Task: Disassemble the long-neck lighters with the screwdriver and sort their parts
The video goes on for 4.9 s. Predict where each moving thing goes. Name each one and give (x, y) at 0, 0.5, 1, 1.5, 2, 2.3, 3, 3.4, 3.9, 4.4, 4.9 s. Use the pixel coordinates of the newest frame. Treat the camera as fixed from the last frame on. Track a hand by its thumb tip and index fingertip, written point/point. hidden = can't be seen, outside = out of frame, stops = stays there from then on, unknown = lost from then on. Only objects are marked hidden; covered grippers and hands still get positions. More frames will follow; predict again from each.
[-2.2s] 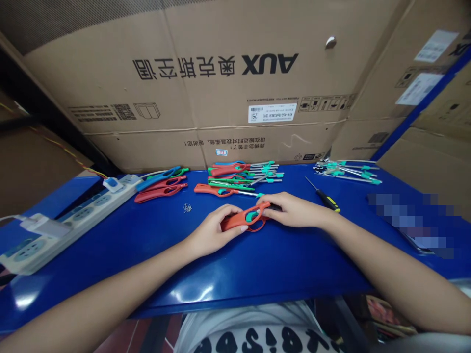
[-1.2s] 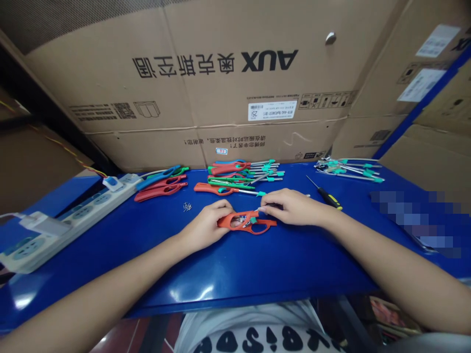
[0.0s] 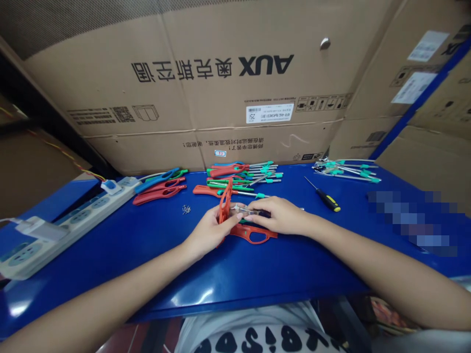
orange lighter casing half: (225, 202) (239, 223) (237, 229) (238, 222) (244, 234) (227, 234) (157, 180) (163, 181) (164, 181) (158, 185) (158, 185)
orange lighter casing half: (249, 233) (249, 233) (249, 233) (249, 233) (248, 238) (230, 236) (159, 183) (165, 183) (166, 183) (160, 188) (160, 188)
metal lighter neck with inner mechanism: (252, 211) (281, 174) (270, 209) (308, 162) (329, 166) (341, 168) hidden hidden hidden hidden hidden
orange lighter casing half: (208, 191) (208, 191) (208, 191) (208, 191) (208, 191) (208, 191) (225, 212) (226, 222) (230, 231) (240, 227) (238, 227)
metal lighter neck with inner mechanism: (252, 194) (252, 194) (252, 194) (252, 194) (252, 194) (252, 194) (271, 207) (275, 215) (278, 217) stops
left hand: (248, 213)/(245, 209) (246, 244)/(244, 224) (236, 239)/(239, 233) (235, 232)/(250, 216) (235, 240)/(244, 233) (212, 237)/(226, 234) (152, 186)/(152, 179) (155, 187)/(162, 178) (161, 184)/(164, 178) (242, 235)/(248, 225) (243, 235)/(248, 225)
right hand: (247, 218)/(249, 220) (273, 181)/(277, 185) (257, 216)/(263, 216) (297, 166)/(302, 167) unknown

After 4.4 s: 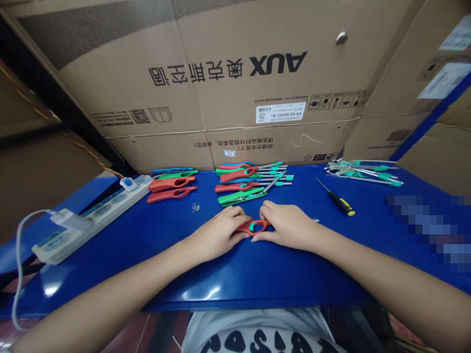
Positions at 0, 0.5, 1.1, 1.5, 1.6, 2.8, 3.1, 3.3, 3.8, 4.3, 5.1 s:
orange lighter casing half: (249, 227) (250, 229) (252, 233) (252, 231) (251, 229) (249, 217) (240, 200) (231, 198) (233, 202) (227, 195) (240, 214)
metal lighter neck with inner mechanism: (293, 223) (291, 220) hidden hidden hidden (279, 208) (272, 207) (271, 206) (273, 200) (271, 206) (270, 214)
left hand: (249, 235)/(256, 225) (250, 235)/(256, 225) (251, 240)/(257, 230) (255, 240)/(258, 226) (255, 239)/(257, 225) (253, 226)/(252, 214) (241, 208)/(240, 202) (240, 209)/(234, 198) (241, 211)/(233, 215) (245, 199)/(241, 207) (251, 230)/(248, 214)
right hand: (253, 240)/(265, 221) (255, 243)/(266, 220) (258, 250)/(270, 227) (257, 248)/(270, 226) (259, 246)/(269, 225) (265, 215)/(262, 216) (264, 209)/(266, 216) (265, 207)/(267, 213) (271, 202)/(274, 208) (269, 206)/(271, 211) (260, 218)/(260, 220)

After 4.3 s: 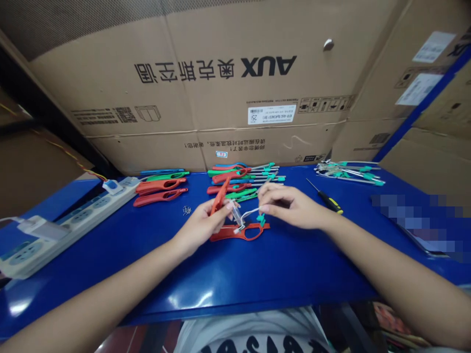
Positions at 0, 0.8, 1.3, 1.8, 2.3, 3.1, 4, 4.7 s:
orange lighter casing half: (219, 198) (233, 217) (231, 217) (239, 230) (241, 229) (162, 179) stops
orange lighter casing half: (238, 232) (238, 232) (238, 232) (238, 232) (244, 233) (164, 182) stops
metal lighter neck with inner mechanism: (263, 208) (263, 216) (279, 192) (267, 203) (267, 205) (295, 177) (338, 170) (347, 174)
green lighter casing half: (239, 194) (239, 194) (239, 194) (239, 194) (239, 194) (239, 194) (232, 198) (231, 211)
green lighter casing half: hidden hidden hidden hidden hidden (236, 202) (239, 201) (237, 214)
metal lighter neck with inner mechanism: (264, 185) (264, 185) (264, 185) (264, 185) (264, 185) (264, 185) (264, 185) (261, 194)
left hand: (238, 202)/(234, 210) (244, 232)/(241, 217) (241, 228)/(240, 211) (241, 245)/(242, 227) (241, 240)/(246, 222) (168, 182)/(167, 179) (223, 205)/(225, 196) (223, 221)/(225, 211)
right hand: (262, 208)/(264, 213) (253, 220)/(252, 222) (271, 193)/(270, 196) (259, 205)/(260, 206) (258, 206)/(260, 208) (289, 183)/(289, 184) (320, 171)/(324, 173) (265, 193)/(264, 197)

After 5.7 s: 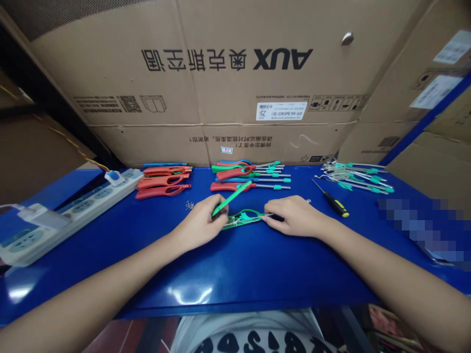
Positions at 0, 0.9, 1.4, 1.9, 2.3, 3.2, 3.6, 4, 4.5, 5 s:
green lighter casing half: (231, 198) (234, 202) (237, 205) (232, 199) (229, 194) (235, 206) (231, 208) (235, 204) (242, 213) (240, 212)
green lighter casing half: (241, 221) (260, 231) stops
metal lighter neck with inner mechanism: (274, 214) (269, 210) (267, 210) (269, 210) (273, 200) (276, 203) (262, 212) (265, 218) (275, 221) (326, 169)
left hand: (226, 214)/(225, 215) (240, 217)/(237, 218) (243, 221)/(235, 223) (235, 216)/(227, 214) (234, 206)/(231, 204) (247, 220)/(239, 226) (255, 219)/(248, 220) (251, 226)/(245, 221) (244, 236)/(243, 218) (243, 232)/(243, 213)
right hand: (264, 217)/(273, 220) (260, 214)/(270, 219) (260, 212)/(264, 217) (267, 210)/(278, 218) (269, 204)/(274, 212) (275, 201)/(278, 211) (255, 216)/(259, 220) (262, 222)/(266, 226) (261, 234)/(263, 230) (313, 170)/(312, 174)

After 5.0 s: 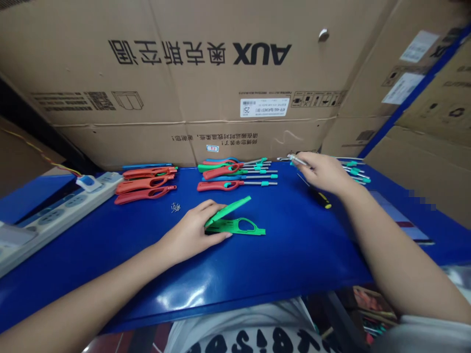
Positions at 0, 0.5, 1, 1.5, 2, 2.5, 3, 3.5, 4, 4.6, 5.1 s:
green lighter casing half: (227, 211) (232, 216) (237, 227) (203, 223) (152, 171) (146, 182) (153, 186) stops
green lighter casing half: (236, 227) (236, 227) (239, 231) (204, 227) (154, 174) (148, 183) (154, 189) stops
metal lighter neck with inner mechanism: (309, 164) (321, 164) (334, 164) hidden hidden hidden hidden hidden hidden hidden hidden
red lighter casing half: (219, 185) (219, 185) (219, 185) (238, 198) (235, 210) (238, 226) (239, 226) (237, 216) (237, 218) (234, 212) (229, 204)
metal lighter neck with inner mechanism: (261, 183) (261, 183) (257, 184) (285, 208) (282, 210) (279, 209) (276, 208) (272, 207) (270, 208) (268, 203) (254, 206)
left hand: (231, 231)/(231, 212) (227, 227)/(233, 214) (229, 235)/(238, 226) (185, 226)/(199, 222) (144, 174)/(145, 172) (172, 183)/(174, 173) (236, 232)/(241, 221) (233, 224)/(234, 215) (235, 227)/(235, 215) (230, 214)/(226, 206) (229, 214)/(228, 205)

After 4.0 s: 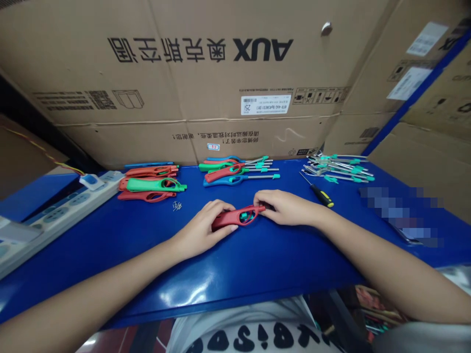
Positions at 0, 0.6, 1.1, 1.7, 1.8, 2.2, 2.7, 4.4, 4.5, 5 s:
red lighter casing half: (237, 217) (235, 211) (229, 202) (226, 216) (222, 214) (204, 186) (222, 202) (234, 221) (231, 221) (173, 184)
red lighter casing half: (240, 223) (233, 221) (233, 221) (233, 221) (233, 221) (233, 221) (233, 221) (243, 231) (240, 228) (174, 189)
metal lighter neck with inner mechanism: (271, 207) (269, 201) (255, 204) (259, 207) (261, 203) (269, 168) (247, 210) hidden (344, 162) hidden
left hand: (236, 225)/(236, 214) (230, 212)/(227, 205) (230, 213)/(229, 203) (225, 218)/(225, 219) (216, 213)/(223, 213) (219, 197)/(212, 198) (236, 215)/(234, 210) (228, 229)/(237, 218) (225, 230)/(235, 219) (170, 192)/(172, 185)
right hand: (259, 211)/(258, 212) (259, 204)/(255, 211) (253, 206)/(254, 214) (250, 207)/(263, 213) (253, 204)/(267, 210) (266, 170)/(272, 183) (242, 214)/(241, 213) unknown

